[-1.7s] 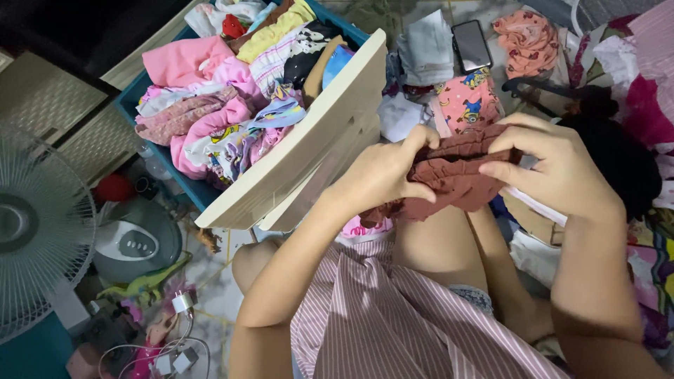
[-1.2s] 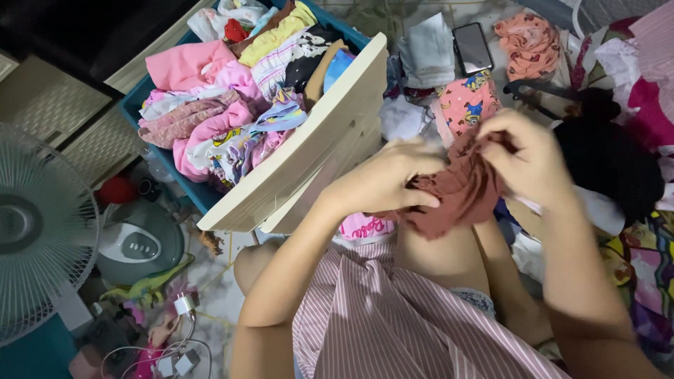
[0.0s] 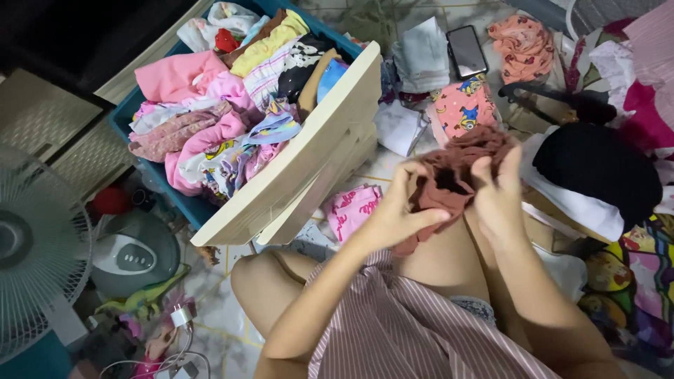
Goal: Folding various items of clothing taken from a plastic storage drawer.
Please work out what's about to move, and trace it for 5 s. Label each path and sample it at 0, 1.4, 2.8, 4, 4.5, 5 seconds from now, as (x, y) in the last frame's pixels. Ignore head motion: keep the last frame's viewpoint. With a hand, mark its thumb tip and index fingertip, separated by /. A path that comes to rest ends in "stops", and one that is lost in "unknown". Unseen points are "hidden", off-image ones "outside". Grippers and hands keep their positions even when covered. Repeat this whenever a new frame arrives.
rust-brown shorts: (453, 184) (439, 191) (443, 229) (444, 209) (439, 198) (433, 202)
left hand: (447, 219)/(428, 166) (414, 194)/(414, 178) (407, 255)/(422, 239) (437, 255)/(445, 237) (441, 234)/(421, 204) (419, 209)/(412, 206)
right hand: (480, 154)/(492, 132) (442, 188)/(452, 156) (478, 259)/(455, 245) (467, 241)/(456, 217) (461, 200)/(463, 194) (463, 187)/(466, 192)

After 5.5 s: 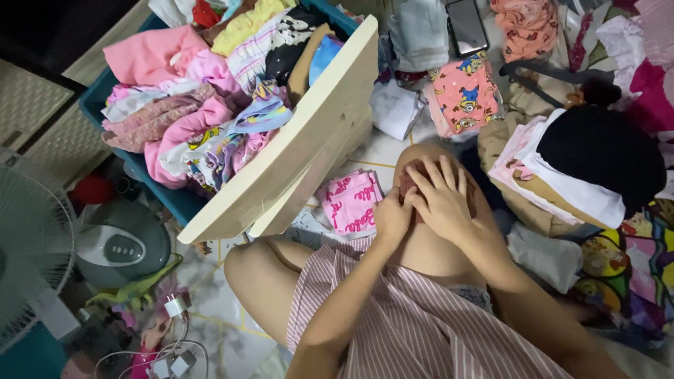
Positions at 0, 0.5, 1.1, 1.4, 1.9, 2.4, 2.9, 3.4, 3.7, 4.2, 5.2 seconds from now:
rust-brown shorts: (421, 187) (435, 187) (432, 33) outside (357, 5) hidden hidden hidden hidden hidden hidden
pink plaid garment: (153, 116) (153, 116) (153, 116) (153, 116) (153, 116) (153, 116) (153, 116) (153, 116) (153, 116) (181, 99) (200, 89)
left hand: (414, 190)/(404, 197) (427, 195)/(415, 181) (408, 134)/(380, 90) (404, 142)/(386, 100) (400, 138)/(383, 100) (343, 182)/(336, 157) (301, 214)/(292, 191) (282, 218)/(271, 196) (283, 214)/(271, 193) (166, 123)/(148, 95) (178, 109)/(171, 87)
right hand: (416, 195)/(418, 166) (450, 186)/(467, 161) (445, 30)/(452, 10) outside (374, 13)/outside outside (254, 147)/(218, 119) (246, 147)/(213, 116) (234, 123)/(229, 98) (244, 131)/(231, 111) (247, 128)/(240, 106)

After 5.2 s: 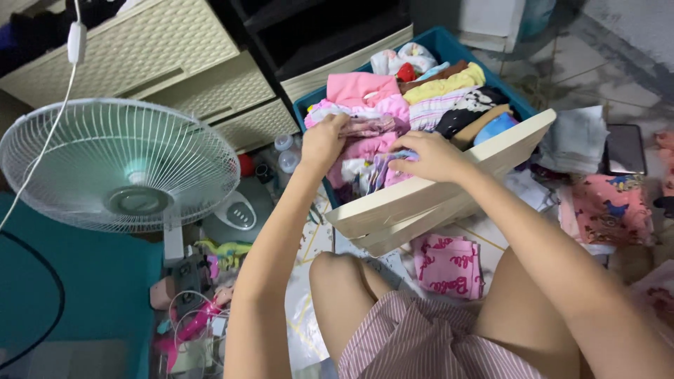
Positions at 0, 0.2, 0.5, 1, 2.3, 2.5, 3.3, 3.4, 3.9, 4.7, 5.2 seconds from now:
pink plaid garment: (363, 125) (365, 97) (419, 108) (565, 300) (521, 300) (508, 295) (518, 305) (523, 307) (531, 298) (535, 318) (533, 317)
left hand: (342, 134)/(347, 117) (332, 105)/(329, 84) (366, 114)/(361, 99) (524, 282)/(526, 262) (452, 305)/(448, 278) (446, 307)/(443, 280) (448, 311)/(445, 282) (448, 310)/(445, 282) (450, 299)/(447, 281) (471, 322)/(500, 312) (467, 309)/(491, 302)
right hand: (392, 167)/(392, 148) (395, 164)/(394, 136) (491, 199)/(497, 133) (582, 326)/(602, 308) (594, 326)/(618, 306) (537, 316)/(556, 289) (558, 255)/(557, 251) (550, 251)/(549, 249) (460, 340)/(466, 277) (546, 359)/(529, 337) (545, 370)/(542, 350)

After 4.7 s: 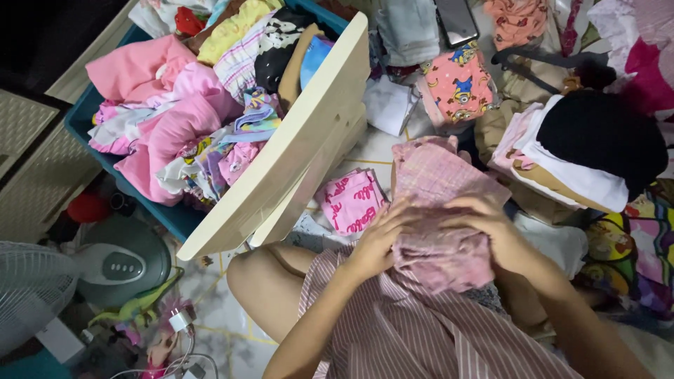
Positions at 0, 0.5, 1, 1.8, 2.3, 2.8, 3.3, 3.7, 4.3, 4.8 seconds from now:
pink plaid garment: (442, 213) (442, 211) (441, 197) (436, 199) (450, 191) (508, 174) outside (668, 123) (647, 122) (656, 120)
left hand: (396, 245)/(413, 227) (388, 236)/(404, 220) (408, 200)/(402, 200) (412, 195)/(403, 200) (426, 193)/(384, 172) (456, 171)/(434, 152) (658, 92)/(625, 69) (617, 112)/(573, 94) (594, 122)/(562, 97) (618, 111)/(575, 79)
right hand: (462, 245)/(443, 235) (465, 253)/(457, 238) (467, 189)/(476, 175) (432, 162)/(435, 141) (477, 192)/(499, 176) (501, 183)/(518, 154) outside outside (607, 118)/(634, 86) (634, 107)/outside

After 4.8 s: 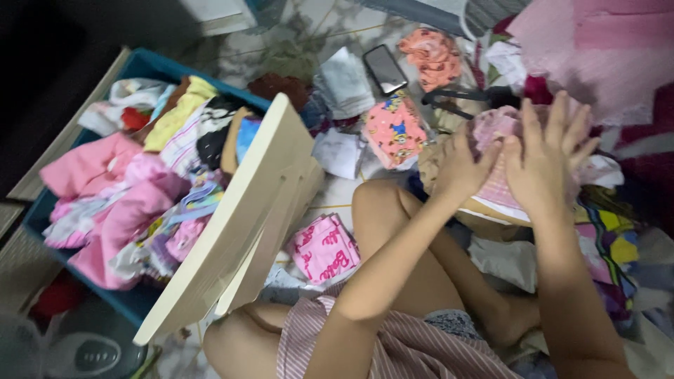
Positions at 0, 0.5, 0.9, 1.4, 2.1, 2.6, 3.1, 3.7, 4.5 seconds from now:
pink plaid garment: (511, 156) (461, 179) stops
plain bright pink garment: (126, 226) (126, 226) (126, 226) (139, 194) (92, 196) (205, 173) (403, 186) (377, 236) (375, 233)
left hand: (500, 144)/(465, 121) (330, 204)/(312, 178) (120, 285)/(96, 272) (105, 268)/(69, 238) (34, 227)/(27, 228) (60, 224)/(85, 201) (346, 235)/(328, 205) (340, 247)/(352, 235) (339, 264)/(317, 235)
right hand: (506, 142)/(525, 103) (375, 195)/(374, 153) (268, 239)/(251, 205) (208, 267)/(181, 238) (272, 237)/(259, 209) (280, 237)/(259, 209) (395, 207)/(400, 175) (362, 272)/(365, 238) (378, 229)/(374, 196)

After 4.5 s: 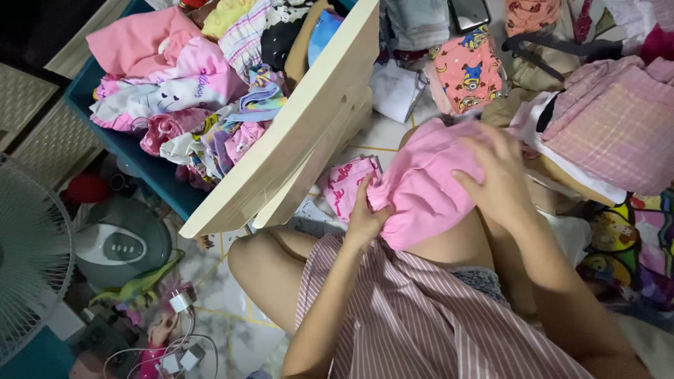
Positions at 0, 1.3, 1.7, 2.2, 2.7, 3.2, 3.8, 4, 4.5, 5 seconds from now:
plain bright pink garment: (432, 184) (437, 189) (431, 194) (439, 181) (436, 179) (445, 196) (447, 188) (447, 185) (438, 184) (440, 187)
left hand: (393, 208)/(374, 174) (383, 207)/(388, 204) (381, 210)/(369, 201) (382, 210)/(366, 193) (380, 205)/(375, 188) (414, 245)/(420, 197) (419, 199)/(407, 192) (432, 210)/(405, 187) (426, 205)/(404, 184) (428, 212)/(408, 196)
right hand: (454, 176)/(461, 139) (481, 171)/(468, 160) (428, 143)/(410, 125) (401, 212)/(386, 181) (413, 239)/(414, 195) (468, 249)/(450, 230) (480, 198)/(484, 183) (487, 200)/(505, 171) (440, 201)/(438, 172) (464, 186)/(479, 161)

